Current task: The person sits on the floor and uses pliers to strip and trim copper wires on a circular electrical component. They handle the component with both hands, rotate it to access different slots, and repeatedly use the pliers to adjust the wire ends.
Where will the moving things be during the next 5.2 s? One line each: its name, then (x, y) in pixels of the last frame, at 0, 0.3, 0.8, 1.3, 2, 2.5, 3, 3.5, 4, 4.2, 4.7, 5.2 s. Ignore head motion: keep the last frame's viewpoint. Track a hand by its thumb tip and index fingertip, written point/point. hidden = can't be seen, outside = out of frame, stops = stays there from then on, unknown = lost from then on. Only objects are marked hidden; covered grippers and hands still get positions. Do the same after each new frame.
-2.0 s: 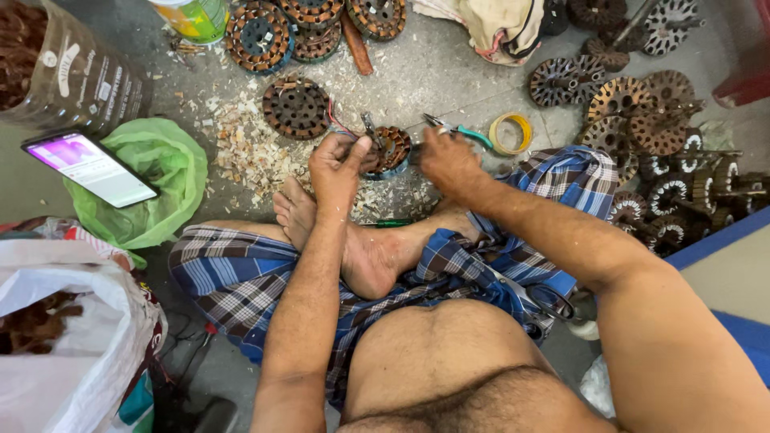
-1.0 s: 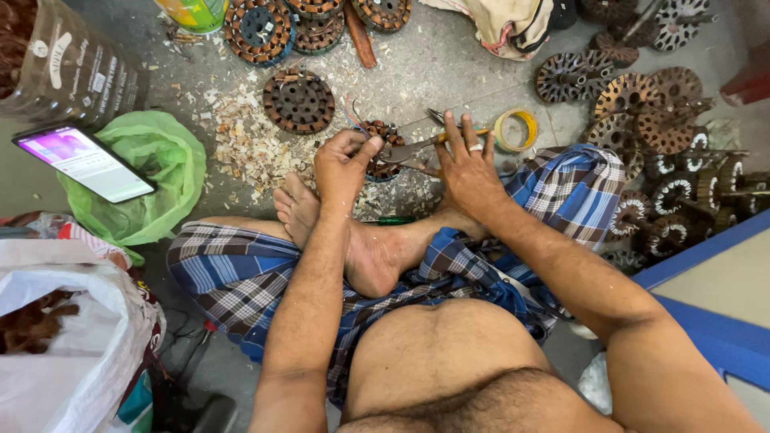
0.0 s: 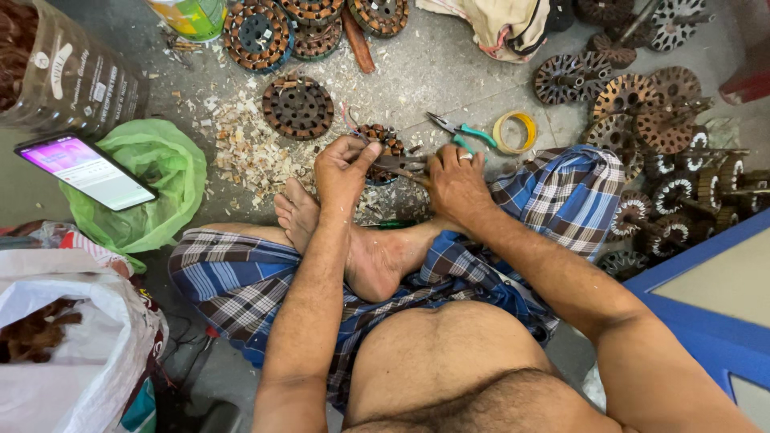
copper-wound fan stator with white centre: (378, 154) (378, 154) (378, 154) (378, 154) (378, 154) (382, 158) (363, 149) (344, 130) (337, 135) (338, 137) (341, 142) (361, 154)
yellow-handled wire cutters: (409, 167) (412, 167) (406, 166) (460, 111) (430, 134) (455, 114) (433, 111) (416, 122) stops
teal-handled needle-nose pliers: (461, 133) (461, 133) (461, 133) (461, 133) (461, 133) (461, 133) (461, 133) (450, 150) (428, 185) (425, 187) (420, 198) (452, 179)
bunch of thin coloured lead wires: (354, 124) (348, 128) (283, 148) hidden hidden hidden hidden hidden hidden hidden hidden hidden
left hand: (377, 144)/(371, 146) (372, 142)/(367, 144) (327, 163)/(321, 163) (167, 318)/(164, 318) (185, 329)/(167, 321) (367, 145)/(350, 144) (341, 143)/(341, 148) (336, 154)/(325, 120) (330, 157)/(316, 122) (332, 157)/(316, 126) (333, 157)/(316, 121) (300, 159)/(362, 142)
right hand: (430, 181)/(435, 161) (427, 180)/(437, 168) (430, 178)/(429, 156) (459, 141)/(465, 107) (439, 142)/(444, 131) (466, 145)/(476, 126) (452, 150)/(467, 120) (440, 157)/(461, 144) (419, 195)/(437, 193) (414, 199)/(432, 194) (409, 210)/(428, 206) (469, 193)/(471, 184)

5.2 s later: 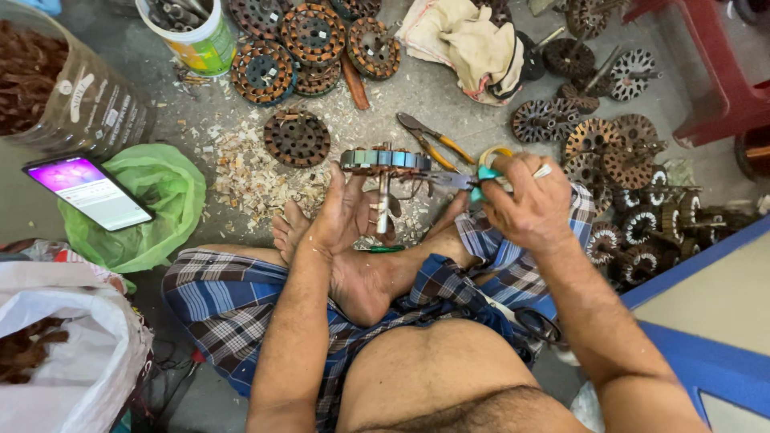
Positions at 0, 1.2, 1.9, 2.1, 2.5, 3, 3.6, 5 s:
copper-wound fan stator with white centre: (385, 162) (370, 179) (377, 167) (374, 169) (385, 177) (388, 174) (377, 167) (378, 168)
teal-handled needle-nose pliers: (472, 182) (447, 238) (439, 226) (437, 226) (429, 247) (431, 237) (427, 244) (413, 235)
left hand: (332, 165)/(383, 155) (341, 188)/(340, 139) (366, 176)/(365, 164) (367, 176)/(368, 165) (371, 181)/(376, 167) (382, 185)/(368, 155) (366, 174)/(360, 155) (368, 171)/(341, 157)
right hand: (486, 195)/(489, 186) (444, 245)/(448, 263) (429, 239)/(442, 236) (429, 233)/(437, 246) (449, 232)/(455, 274) (441, 224)/(445, 259) (439, 235)/(433, 264) (411, 239)/(417, 262)

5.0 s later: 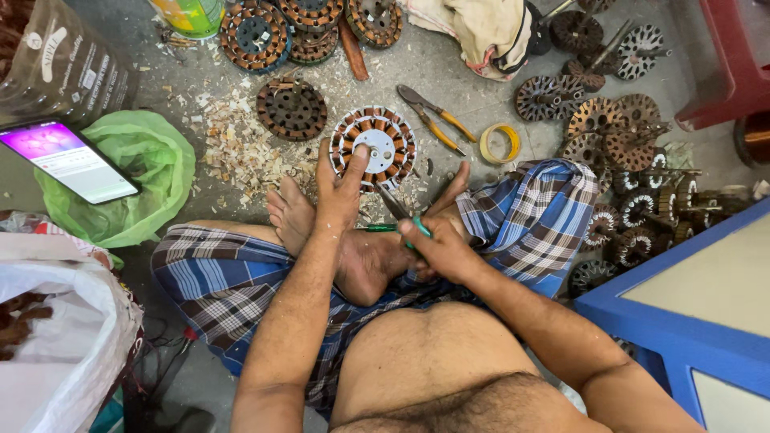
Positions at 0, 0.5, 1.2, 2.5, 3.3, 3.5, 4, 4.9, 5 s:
copper-wound fan stator with white centre: (372, 149) (358, 143) (367, 149) (378, 152) (374, 150) (381, 153) (387, 157) (365, 147) (366, 149)
teal-handled needle-nose pliers: (407, 220) (393, 227) (431, 205) (418, 227) (416, 232) (416, 229) (417, 228) (443, 201) (443, 202)
left hand: (360, 152)/(331, 136) (350, 152)/(342, 132) (357, 154)/(343, 133) (363, 159)/(358, 138) (361, 156)/(351, 133) (364, 156)/(354, 133) (380, 159)/(351, 137) (351, 153)/(345, 139) (352, 154)/(346, 138)
right hand: (404, 224)/(409, 248) (392, 233)/(392, 248) (423, 214)/(434, 221) (431, 220)/(422, 247) (428, 237)/(409, 252) (429, 226)/(411, 245) (416, 234)/(421, 253) (439, 219)/(443, 217) (437, 218)/(442, 214)

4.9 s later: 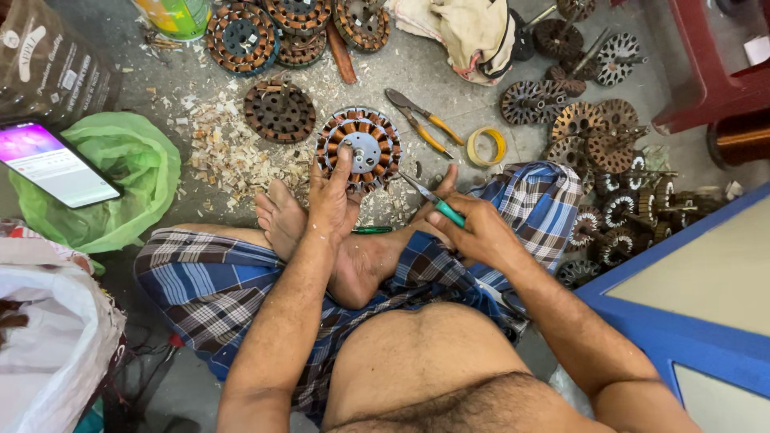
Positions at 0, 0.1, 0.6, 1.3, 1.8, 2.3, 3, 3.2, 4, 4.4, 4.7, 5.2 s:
copper-wound fan stator with white centre: (359, 149) (360, 151) (379, 167) (371, 160) (372, 160) (371, 163) (374, 149) (364, 151) (364, 157) (372, 161) (379, 170) (371, 156)
teal-handled needle-nose pliers: (437, 202) (437, 203) (437, 224) (418, 232) (416, 229) (410, 227) (391, 230) (429, 222) (430, 217) (425, 219) (420, 234) (409, 231)
left hand: (345, 155)/(338, 141) (346, 156)/(340, 140) (370, 166)/(365, 149) (359, 160)/(355, 144) (359, 160)/(350, 144) (360, 161)/(353, 143) (357, 161)/(341, 137) (353, 158)/(336, 135) (349, 155)/(329, 143) (361, 157)/(348, 137) (367, 164)/(360, 139) (356, 157)/(342, 136)
right hand: (433, 220)/(437, 218) (431, 219)/(436, 215) (435, 226)/(439, 249) (435, 225)/(414, 248) (420, 230)/(422, 260) (423, 220)/(417, 247) (392, 242)/(389, 249) (420, 237)/(417, 229) (424, 230)/(427, 227) (419, 227)/(428, 247) (436, 235)/(441, 263) (425, 227)/(400, 242)

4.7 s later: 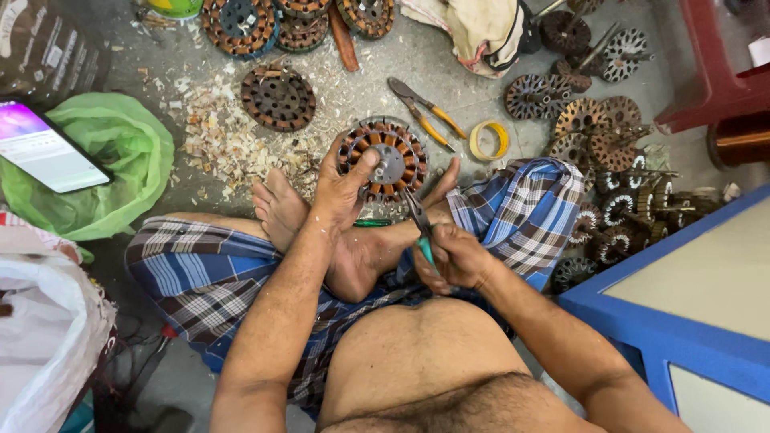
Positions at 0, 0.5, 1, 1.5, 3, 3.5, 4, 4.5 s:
copper-wound fan stator with white centre: (381, 160) (373, 145) (368, 147) (371, 146) (373, 152) (367, 145) stops
teal-handled needle-nose pliers: (422, 227) (411, 224) (408, 221) (409, 219) (423, 214) (412, 230) (409, 223) (406, 220)
left hand: (370, 153)/(363, 127) (359, 145)/(344, 123) (356, 144)/(333, 124) (358, 147)/(332, 132) (364, 149)/(353, 121) (355, 142)/(345, 120) (356, 144)/(340, 120) (358, 144)/(338, 120)
right hand: (439, 228)/(443, 257) (428, 221)/(402, 234) (409, 229)/(411, 249) (414, 216)/(411, 242) (427, 216)/(432, 244) (431, 234)/(406, 250) (424, 213)/(405, 239) (401, 230)/(412, 244)

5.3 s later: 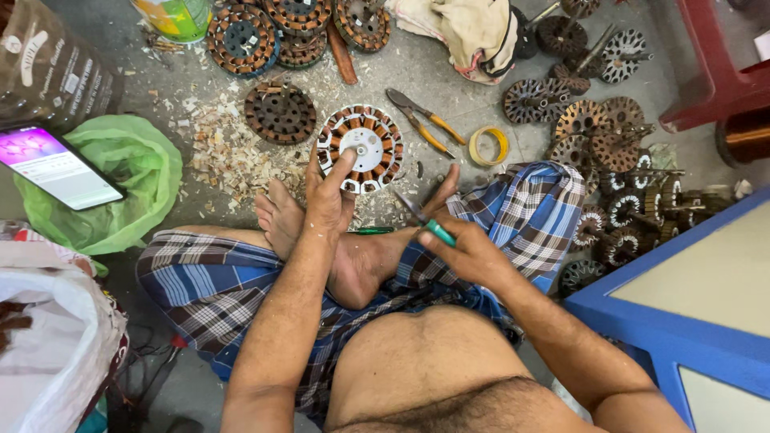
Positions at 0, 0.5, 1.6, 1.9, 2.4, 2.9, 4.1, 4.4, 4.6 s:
copper-wound fan stator with white centre: (360, 149) (371, 158) (382, 173) (368, 156) (368, 159) (372, 163) (387, 143) (361, 138) (333, 142)
teal-handled needle-nose pliers: (428, 224) (439, 210) (424, 234) (422, 235) (412, 233) (413, 232) (409, 220) (386, 219) (381, 230)
left hand: (351, 157)/(338, 130) (363, 165)/(355, 136) (373, 168)/(372, 143) (354, 154)/(350, 131) (357, 161)/(349, 133) (360, 164)/(350, 135) (331, 164)/(367, 137) (322, 163)/(348, 133) (323, 150)/(333, 136)
right hand: (421, 239)/(418, 236) (433, 223)/(440, 225) (440, 226)/(447, 261) (432, 242)/(416, 253) (425, 229)/(404, 249) (420, 232)/(422, 260) (425, 220)/(407, 250) (386, 224)/(385, 245) (384, 244)/(376, 247)

